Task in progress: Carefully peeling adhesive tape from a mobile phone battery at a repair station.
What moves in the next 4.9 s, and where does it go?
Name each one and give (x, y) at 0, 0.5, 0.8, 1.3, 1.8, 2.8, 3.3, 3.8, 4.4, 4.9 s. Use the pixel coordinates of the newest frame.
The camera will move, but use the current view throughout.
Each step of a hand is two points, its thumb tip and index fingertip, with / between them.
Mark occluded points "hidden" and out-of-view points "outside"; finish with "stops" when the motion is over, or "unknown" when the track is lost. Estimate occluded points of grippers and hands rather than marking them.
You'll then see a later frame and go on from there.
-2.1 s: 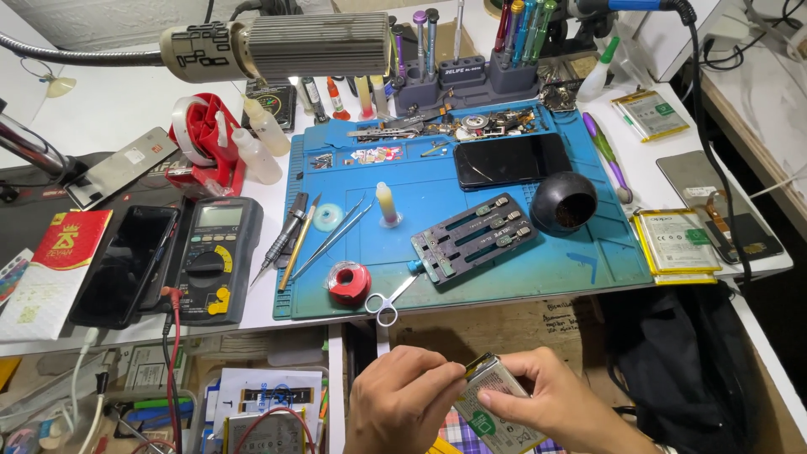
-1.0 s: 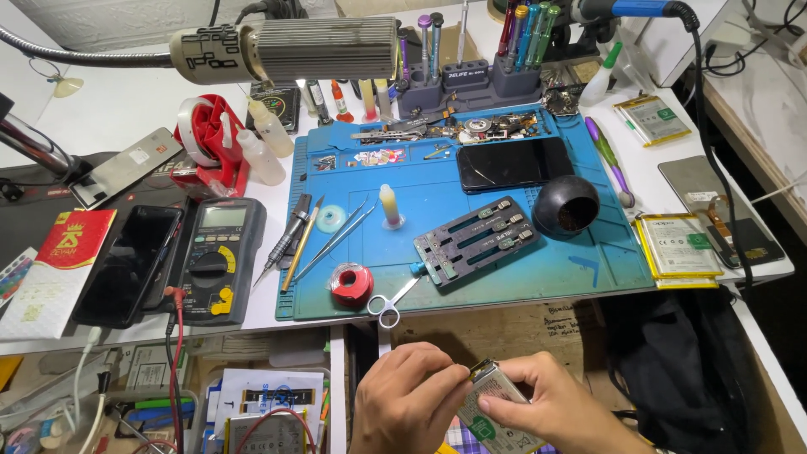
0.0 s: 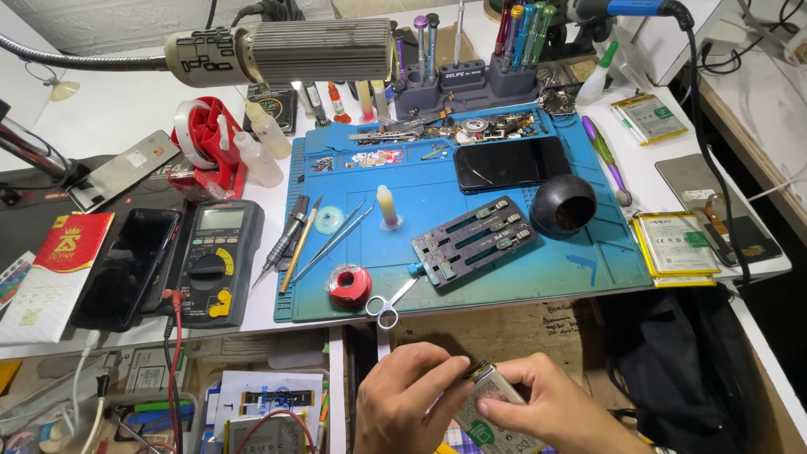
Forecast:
left hand: (468, 372)/(463, 362) (459, 363)/(456, 374) (464, 367)/(461, 375) (460, 365)/(456, 371) (449, 371)/(457, 382) (451, 377)/(457, 361) (460, 382)/(467, 400) (463, 385)/(470, 401) (473, 407)/(490, 392) (470, 387)/(482, 368)
right hand: (474, 399)/(484, 414) (475, 398)/(472, 377) (478, 401)/(468, 381) (476, 394)/(466, 381) (473, 393)/(466, 385) (486, 397)/(479, 387) (496, 404)/(480, 390) (497, 403)/(482, 391) (500, 398)/(489, 383) (497, 398)/(482, 379)

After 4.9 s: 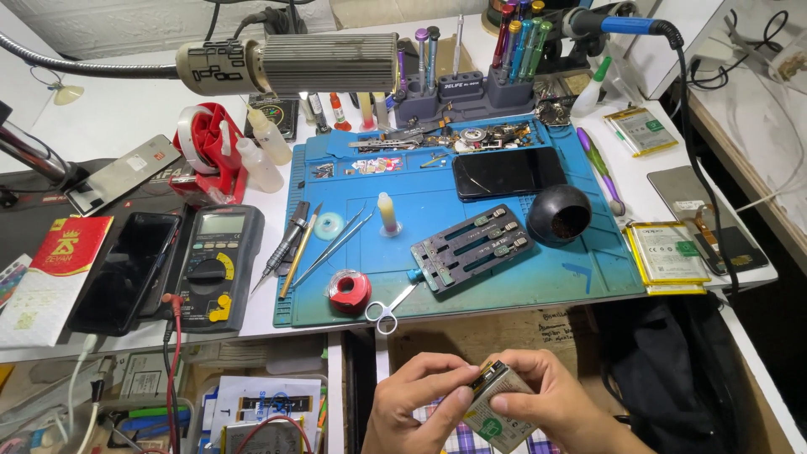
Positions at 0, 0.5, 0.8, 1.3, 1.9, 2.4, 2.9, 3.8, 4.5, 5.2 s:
silver phone battery with yellow tape: (503, 406) (498, 394) (501, 391) (500, 390) (504, 393) (504, 398) (504, 399) (514, 397) (507, 419) (499, 343)
left hand: (468, 388)/(480, 369) (456, 375)/(476, 363) (458, 373)/(480, 355) (452, 362)/(488, 353) (453, 374)/(459, 358) (455, 377)/(462, 390) (465, 384)/(462, 390) (479, 396)/(476, 379) (472, 412)/(467, 410) (463, 366)/(460, 369)
right hand: (494, 399)/(479, 381) (485, 391)/(480, 375) (488, 386)/(484, 354) (495, 382)/(490, 357) (493, 383)/(486, 358) (488, 388)/(479, 361) (486, 386)/(476, 361) (504, 387)/(490, 364) (488, 407)/(473, 401) (503, 357)/(477, 335)

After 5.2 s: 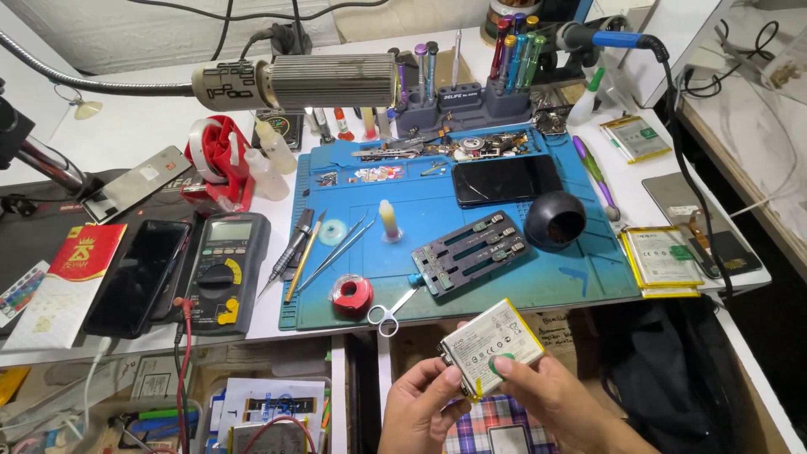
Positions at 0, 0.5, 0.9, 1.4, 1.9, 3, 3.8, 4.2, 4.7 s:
silver phone battery with yellow tape: (492, 348) (497, 344) (497, 348) (490, 386) (513, 334) (478, 385) (480, 403) stops
left hand: (457, 370)/(455, 373) (450, 365)/(461, 371) (429, 356)/(440, 350) (457, 381)/(468, 388) (449, 366)/(452, 374) (458, 388)/(462, 365) (442, 365)/(441, 366) (454, 364)/(448, 368) (452, 363)/(449, 366)
right hand: (495, 361)/(472, 340) (501, 348)/(479, 341) (503, 350)/(482, 339) (492, 386)/(472, 385) (517, 345)/(502, 316) (521, 350)/(494, 323) (472, 381)/(455, 388) (471, 384)/(467, 397) (470, 382)/(476, 399)

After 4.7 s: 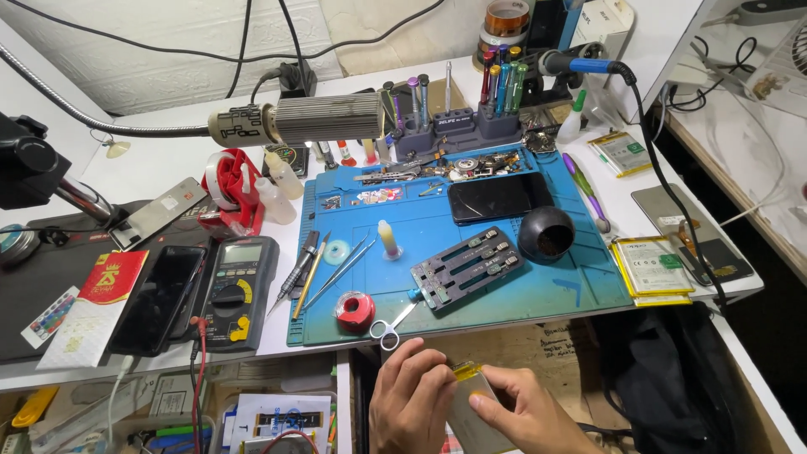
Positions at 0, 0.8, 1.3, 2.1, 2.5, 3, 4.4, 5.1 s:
silver phone battery with yellow tape: (479, 410) (484, 407) (482, 389) (496, 363) (486, 364) (494, 375) (514, 376) (536, 341)
left hand: (450, 373)/(446, 376) (471, 390)/(471, 382) (427, 380)/(423, 373) (471, 355)/(467, 360) (467, 356)/(458, 360) (482, 356)/(480, 346) (481, 371)/(498, 353) (212, 206)/(216, 211)
right hand: (470, 393)/(476, 410) (479, 369)/(464, 382) (484, 372)/(486, 391) (494, 360)/(496, 380) (490, 362)/(494, 383) (491, 362)/(498, 382) (507, 340)/(499, 362) (539, 318)/(534, 319)

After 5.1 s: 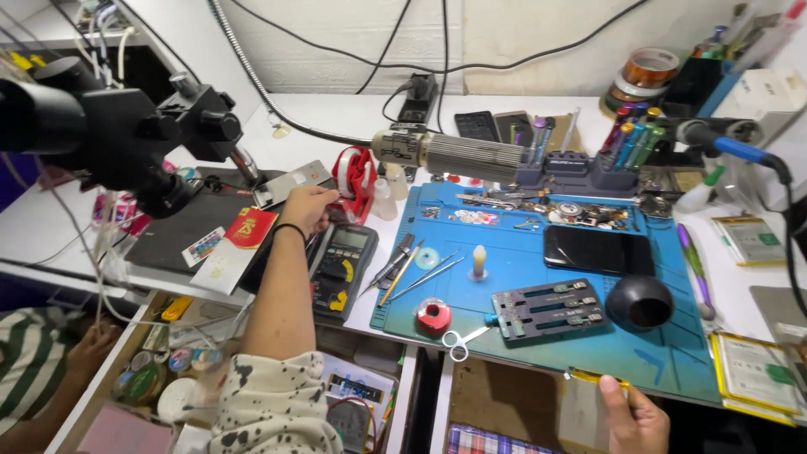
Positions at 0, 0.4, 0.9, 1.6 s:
silver phone battery with yellow tape: (595, 397) (586, 407) stops
left hand: (336, 193)/(337, 197) (325, 191)/(328, 192) (318, 196)/(322, 203) (332, 202)/(335, 197)
right hand: (605, 377)/(598, 375) (595, 372)/(589, 377) (591, 377)/(579, 386) (592, 376)/(580, 389)

